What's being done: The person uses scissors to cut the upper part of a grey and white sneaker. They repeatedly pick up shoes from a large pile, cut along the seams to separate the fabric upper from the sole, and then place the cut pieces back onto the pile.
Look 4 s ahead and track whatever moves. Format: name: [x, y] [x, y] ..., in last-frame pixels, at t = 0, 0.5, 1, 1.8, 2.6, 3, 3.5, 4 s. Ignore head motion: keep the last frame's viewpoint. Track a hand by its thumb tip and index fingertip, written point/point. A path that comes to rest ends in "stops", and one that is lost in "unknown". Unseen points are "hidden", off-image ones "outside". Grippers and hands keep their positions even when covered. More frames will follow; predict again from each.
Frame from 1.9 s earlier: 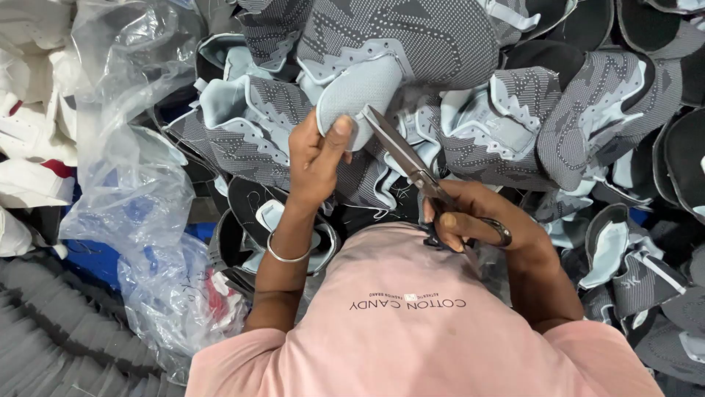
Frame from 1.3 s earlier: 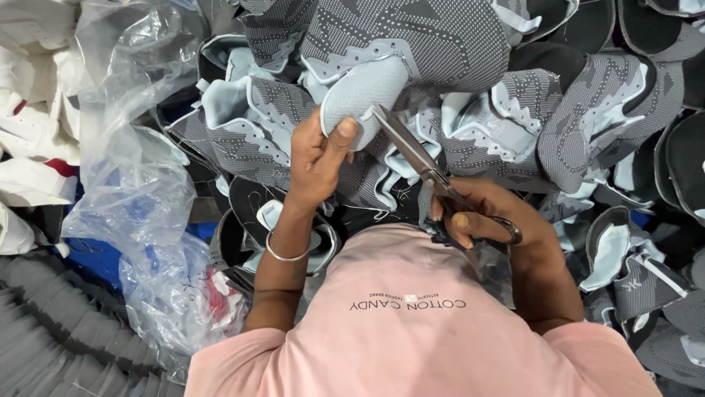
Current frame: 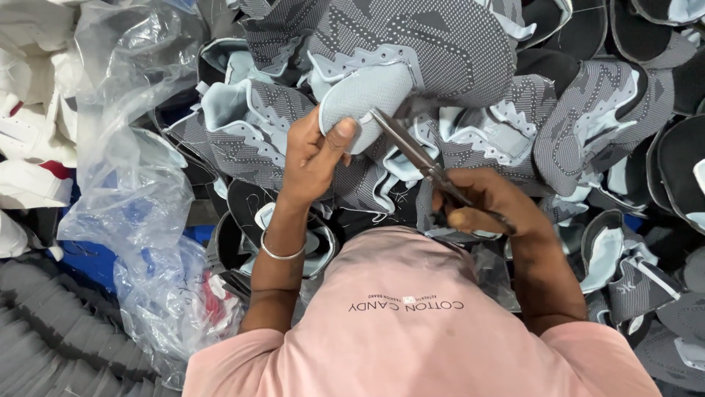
large metal scissors: [436, 174] [430, 185] [436, 167] [441, 161] [453, 174] stops
grey knit sneaker upper: [405, 55] [433, 83] [415, 68] [417, 77] [419, 72] [426, 73] [420, 68] [418, 77]
left hand: [348, 124]/[359, 105] [344, 128]/[368, 122] [340, 118]/[360, 116] [342, 125]/[360, 123] [345, 120]/[366, 115] [352, 125]/[370, 120] [355, 133]/[373, 108] [350, 131]/[368, 117]
right hand: [455, 222]/[439, 210] [476, 211]/[434, 189] [427, 201]/[455, 169] [449, 205]/[453, 160] [475, 233]/[451, 195] [487, 220]/[449, 203] [507, 202]/[457, 198] [489, 223]/[460, 196]

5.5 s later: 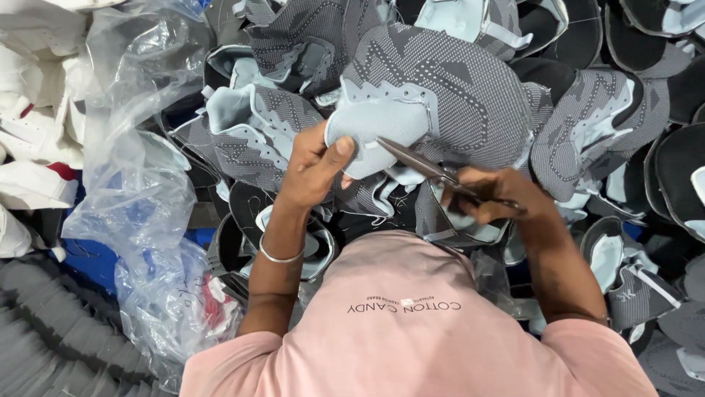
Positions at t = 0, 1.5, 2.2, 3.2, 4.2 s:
large metal scissors: [445, 176] [440, 168] [455, 172] [445, 162] [501, 84]
grey knit sneaker upper: [427, 97] [418, 102] [431, 100] [415, 100] [412, 100]
left hand: [345, 141]/[369, 138] [346, 122]/[360, 127] [365, 148]/[374, 124] [361, 143]/[376, 137] [361, 137]/[356, 126]
right hand: [483, 224]/[449, 201] [430, 198]/[462, 169] [453, 203]/[478, 169] [442, 180]/[476, 163] [447, 138]/[452, 121]

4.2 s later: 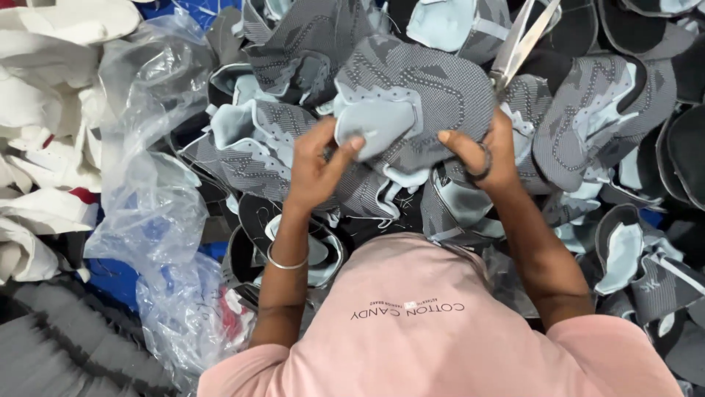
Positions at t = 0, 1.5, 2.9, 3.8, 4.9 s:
large metal scissors: [499, 79] [528, 82] [449, 95] [497, 118] [443, 81]
grey knit sneaker upper: [305, 51] [305, 51] [305, 51] [269, 78] [378, 116]
left hand: [360, 141]/[355, 131] [396, 180]/[393, 132] [502, 65]/[472, 36] [229, 93]/[198, 74] [343, 152]/[326, 138]
right hand: [448, 137]/[453, 120] [448, 122]/[466, 77] [419, 134]/[415, 127] [458, 153]/[462, 132] [423, 123]/[448, 93]

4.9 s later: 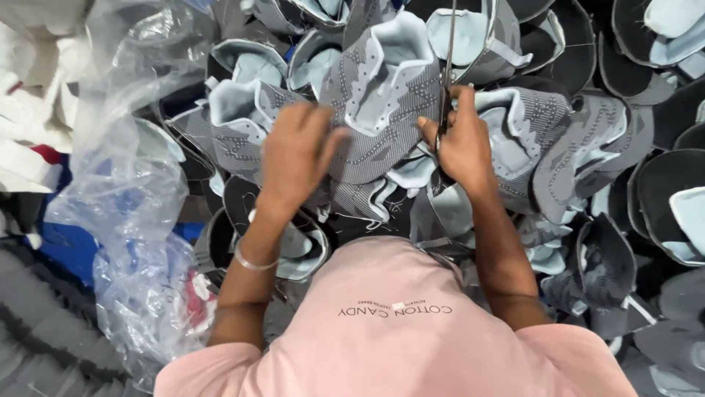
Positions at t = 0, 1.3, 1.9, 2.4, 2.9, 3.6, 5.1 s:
large metal scissors: [447, 83] [398, 177] [396, 168] [391, 173] [392, 171] [404, 164] [418, 143]
left hand: [345, 133]/[330, 116] [370, 122]/[365, 120] [357, 107]/[345, 103] [350, 108]/[346, 112] [360, 111]/[349, 113] [333, 87]/[312, 71] [371, 90]/[365, 88]
right hand: [422, 120]/[449, 95] [428, 182]/[392, 197] [418, 185]/[391, 196] [416, 186]/[387, 202] [413, 187]/[389, 202] [418, 189]/[398, 199] [447, 149]/[421, 171]

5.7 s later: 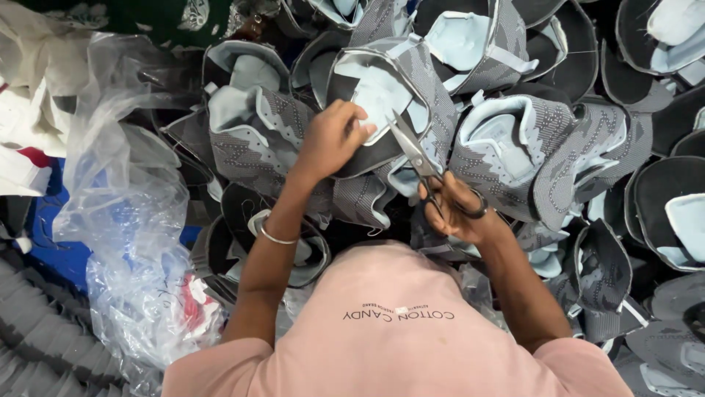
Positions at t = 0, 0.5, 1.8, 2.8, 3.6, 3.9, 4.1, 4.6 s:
large metal scissors: [422, 165] [404, 169] [424, 154] [416, 149] [429, 148] [426, 150] [439, 157] [472, 136]
grey knit sneaker upper: [388, 105] [386, 104] [398, 104] [399, 99] [400, 98] [400, 98] [401, 106] [404, 68]
left hand: [371, 125]/[361, 118] [361, 115]/[357, 118] [379, 94]/[388, 68] [385, 84]/[378, 80] [354, 155]/[363, 170] [397, 201]/[407, 172] [389, 141]/[374, 97] [366, 112]/[370, 91]
right hand: [451, 172]/[424, 193] [433, 170]/[410, 196] [443, 174]/[418, 188] [440, 156]/[414, 180] [440, 163]/[423, 177] [436, 166]/[423, 182] [446, 178]/[431, 186] [458, 163]/[447, 163]

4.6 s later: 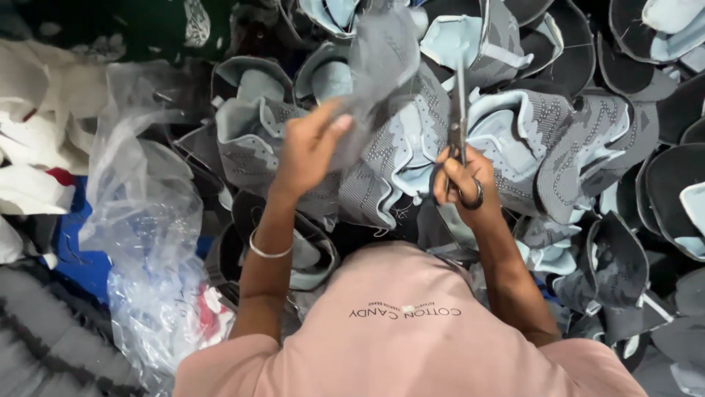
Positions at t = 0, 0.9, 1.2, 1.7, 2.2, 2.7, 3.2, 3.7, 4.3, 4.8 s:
large metal scissors: [457, 135] [444, 94] [436, 98] [425, 149] [421, 144] [426, 145] [423, 141] [444, 144] [423, 148] [434, 139]
grey knit sneaker upper: [377, 77] [370, 137] [358, 135] [358, 134] [351, 130] [342, 121] [347, 120] [350, 122] [350, 127] [358, 130]
left hand: [347, 123]/[350, 102] [346, 154]/[358, 138] [328, 155]/[333, 133] [321, 137]/[328, 118] [318, 137]/[321, 115] [317, 137]/[314, 115] [335, 145]/[327, 120] [324, 139]/[319, 113] [325, 142]/[322, 115] [331, 147]/[325, 119]
right hand: [446, 162]/[436, 164] [411, 141]/[418, 122] [402, 145]/[404, 136] [426, 166]/[434, 145] [416, 160]/[430, 135] [427, 159]/[442, 141] [435, 157]/[439, 122] [427, 160]/[435, 149] [422, 163]/[433, 142] [429, 159]/[434, 142]

